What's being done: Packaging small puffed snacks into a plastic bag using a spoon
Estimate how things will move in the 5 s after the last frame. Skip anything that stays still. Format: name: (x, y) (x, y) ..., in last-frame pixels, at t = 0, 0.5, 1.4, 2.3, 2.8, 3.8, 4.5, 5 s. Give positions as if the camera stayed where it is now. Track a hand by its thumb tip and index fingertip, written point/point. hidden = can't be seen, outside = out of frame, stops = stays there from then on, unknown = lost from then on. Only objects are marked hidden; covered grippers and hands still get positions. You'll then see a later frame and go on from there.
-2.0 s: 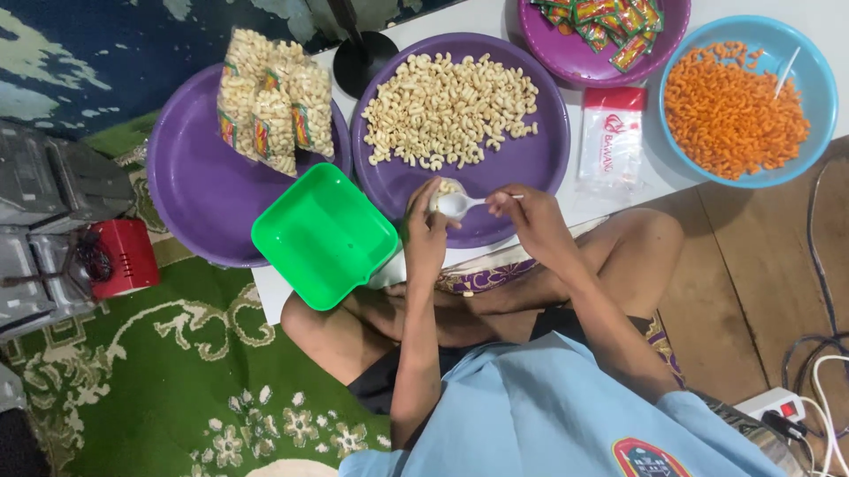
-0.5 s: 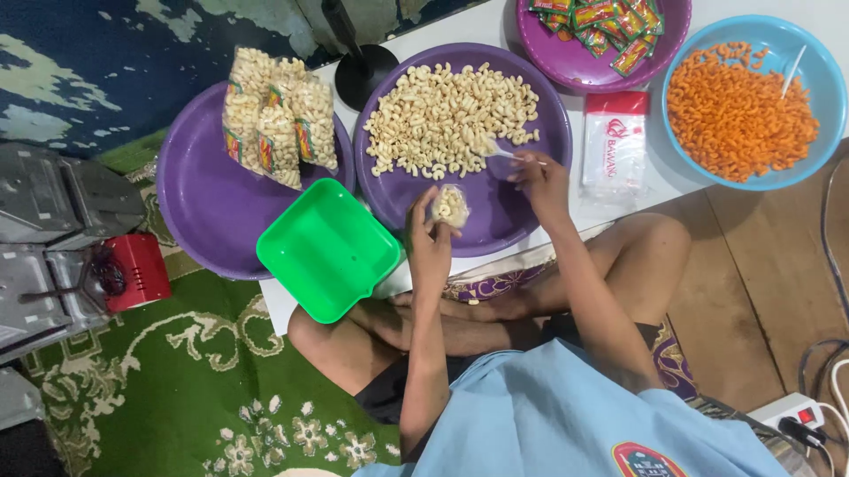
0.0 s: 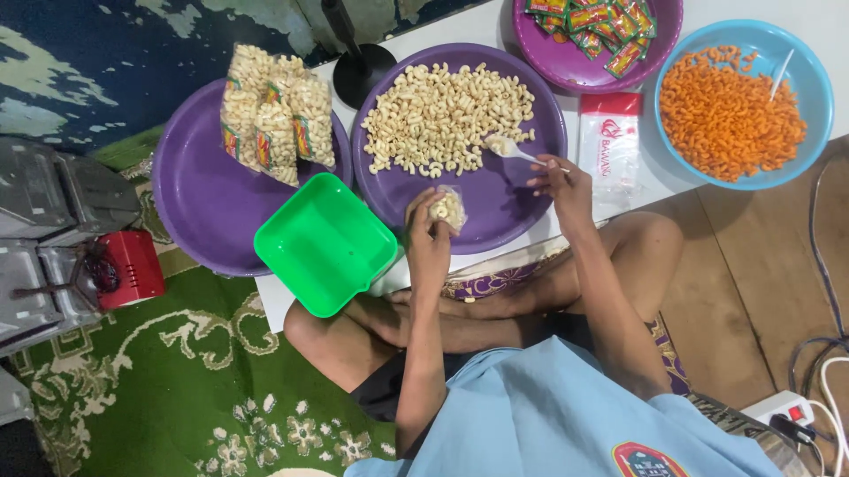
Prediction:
white plastic spoon: (517, 152) (519, 155) (465, 211) (466, 207) (465, 209) (566, 157) (521, 132) (523, 144)
right hand: (552, 161)/(538, 158) (553, 165)/(540, 160) (492, 216)/(484, 215) (502, 199)/(487, 210) (489, 218)/(477, 215) (594, 154)/(582, 159) (551, 139)/(536, 137) (557, 152)/(543, 150)

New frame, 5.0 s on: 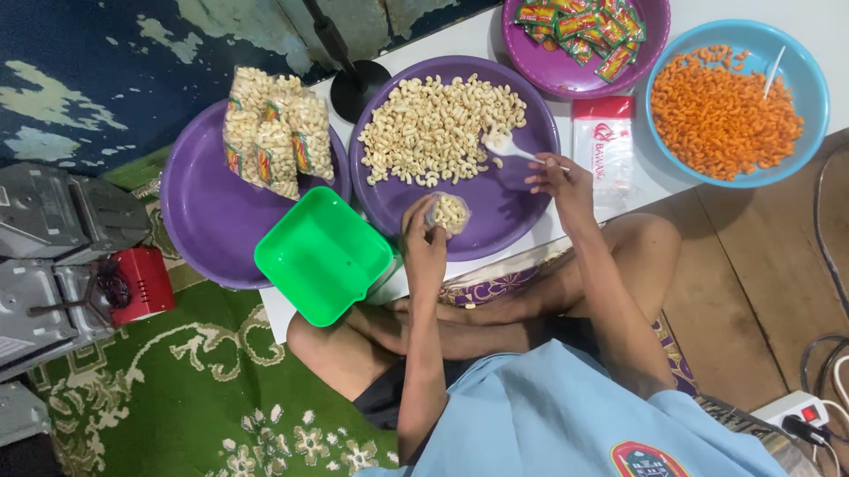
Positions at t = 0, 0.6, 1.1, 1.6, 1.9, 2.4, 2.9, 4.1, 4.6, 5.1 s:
white plastic spoon: (516, 151) (473, 216) (470, 225) (471, 213) (468, 212) (469, 207) (473, 218) (462, 213) (496, 167) (498, 144)
right hand: (550, 158)/(537, 156) (509, 217)/(494, 213) (494, 220)/(490, 225) (501, 198)/(495, 213) (498, 198)/(492, 214) (498, 197)/(492, 210) (502, 202)/(497, 216) (489, 203)/(482, 217) (520, 149)/(514, 161) (523, 140)/(511, 145)

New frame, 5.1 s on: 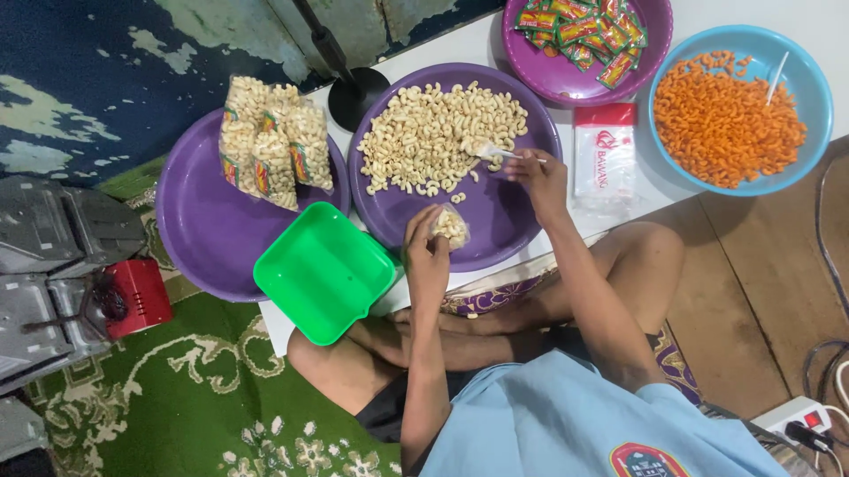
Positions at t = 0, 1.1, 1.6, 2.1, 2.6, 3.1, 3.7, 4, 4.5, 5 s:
white plastic spoon: (501, 152) (471, 221) (473, 227) (468, 212) (471, 224) (519, 181) (498, 148) (505, 147) (508, 159) (470, 227)
left hand: (439, 239)/(442, 208) (445, 242)/(438, 208) (441, 244)/(437, 211) (440, 241)/(439, 208) (434, 241)/(432, 207) (440, 244)/(444, 215) (443, 245)/(444, 214) (437, 245)/(441, 220) (434, 243)/(449, 228) (440, 246)/(438, 218)
right hand: (527, 149)/(514, 153) (497, 226)/(487, 225) (500, 224)/(493, 228) (497, 210)/(484, 215) (505, 211)/(493, 226) (566, 175)/(544, 183) (519, 150)/(505, 148) (537, 153)/(524, 151) (557, 161)/(539, 161) (491, 236)/(478, 232)

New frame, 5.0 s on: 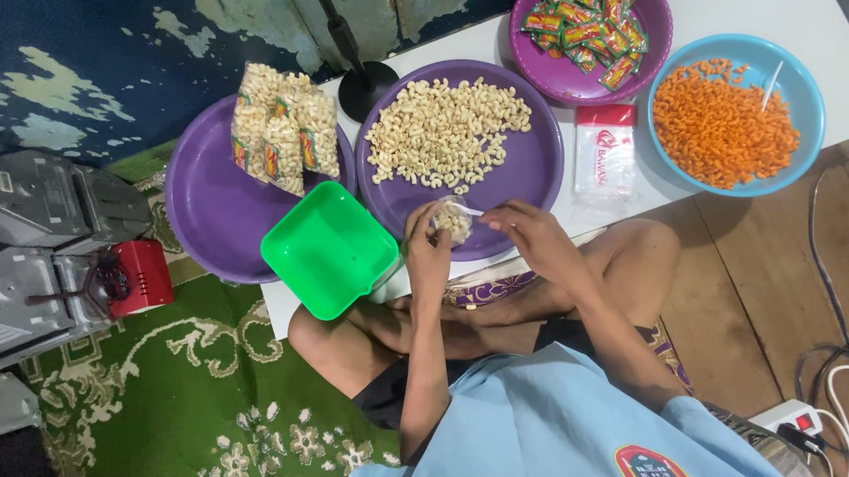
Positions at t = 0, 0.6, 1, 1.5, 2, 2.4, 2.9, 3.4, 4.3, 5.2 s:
white plastic spoon: (471, 212) (468, 218) (469, 214) (473, 221) (474, 217) (466, 214) (472, 218) (539, 156) (501, 147) (497, 197)
right hand: (491, 221)/(479, 218) (493, 223)/(482, 223) (501, 218)/(487, 221) (501, 216)/(490, 226) (509, 208)/(495, 218) (496, 209)/(484, 217) (514, 206)/(496, 219) (560, 157)/(551, 160) (536, 156)/(521, 154) (552, 185)/(530, 193)

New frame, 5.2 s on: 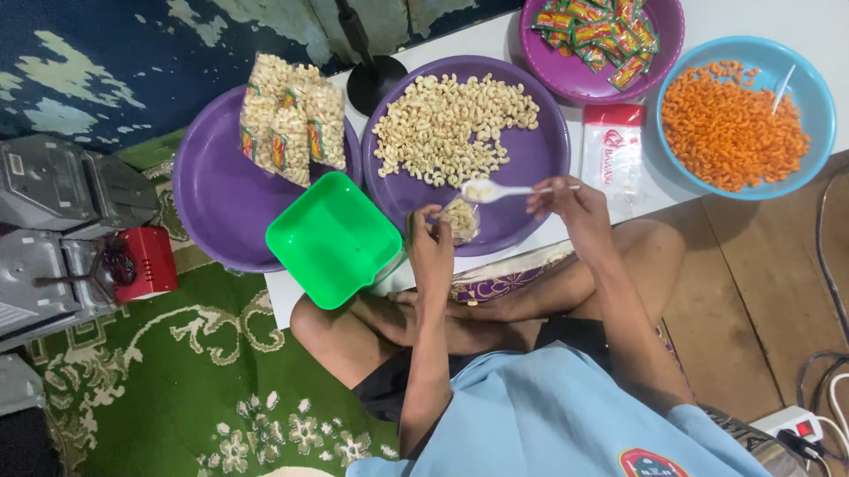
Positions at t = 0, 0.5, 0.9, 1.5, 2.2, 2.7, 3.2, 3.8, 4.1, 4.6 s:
white plastic spoon: (500, 191) (476, 212) (485, 219) (469, 220) (476, 211) (512, 191) (488, 149) (507, 146) (508, 164) (478, 209)
right hand: (556, 179)/(533, 187) (497, 228)/(483, 224) (515, 224)/(504, 226) (500, 222)/(490, 227) (511, 208)/(499, 215) (563, 189)/(541, 196) (506, 142)/(496, 145) (545, 151)/(530, 151) (556, 162)/(537, 166) (510, 219)/(496, 217)

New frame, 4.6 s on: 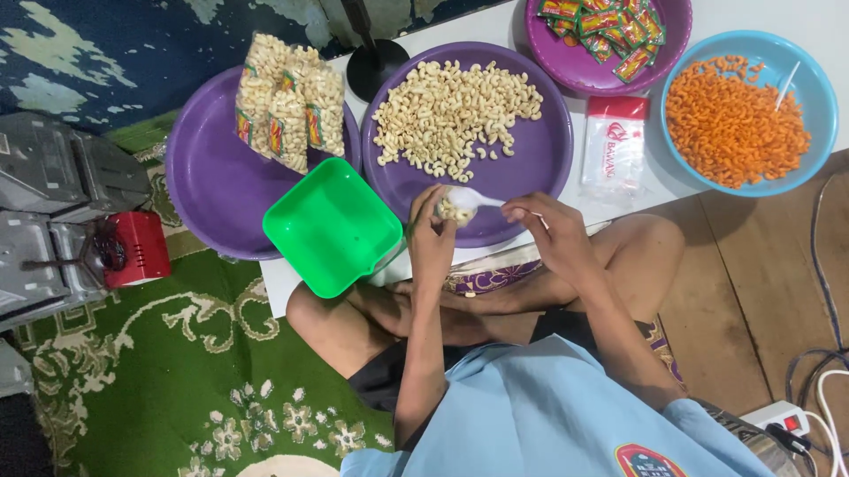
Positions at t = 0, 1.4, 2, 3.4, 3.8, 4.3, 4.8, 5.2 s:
white plastic spoon: (480, 200) (476, 200) (527, 161) (515, 135) (482, 197) stops
right hand: (512, 211)/(498, 209) (511, 193)/(498, 202) (572, 160)/(552, 168) (557, 140)/(541, 142) (514, 202)/(501, 200) (505, 218)/(492, 214) (518, 199)/(507, 204) (512, 196)/(504, 206)

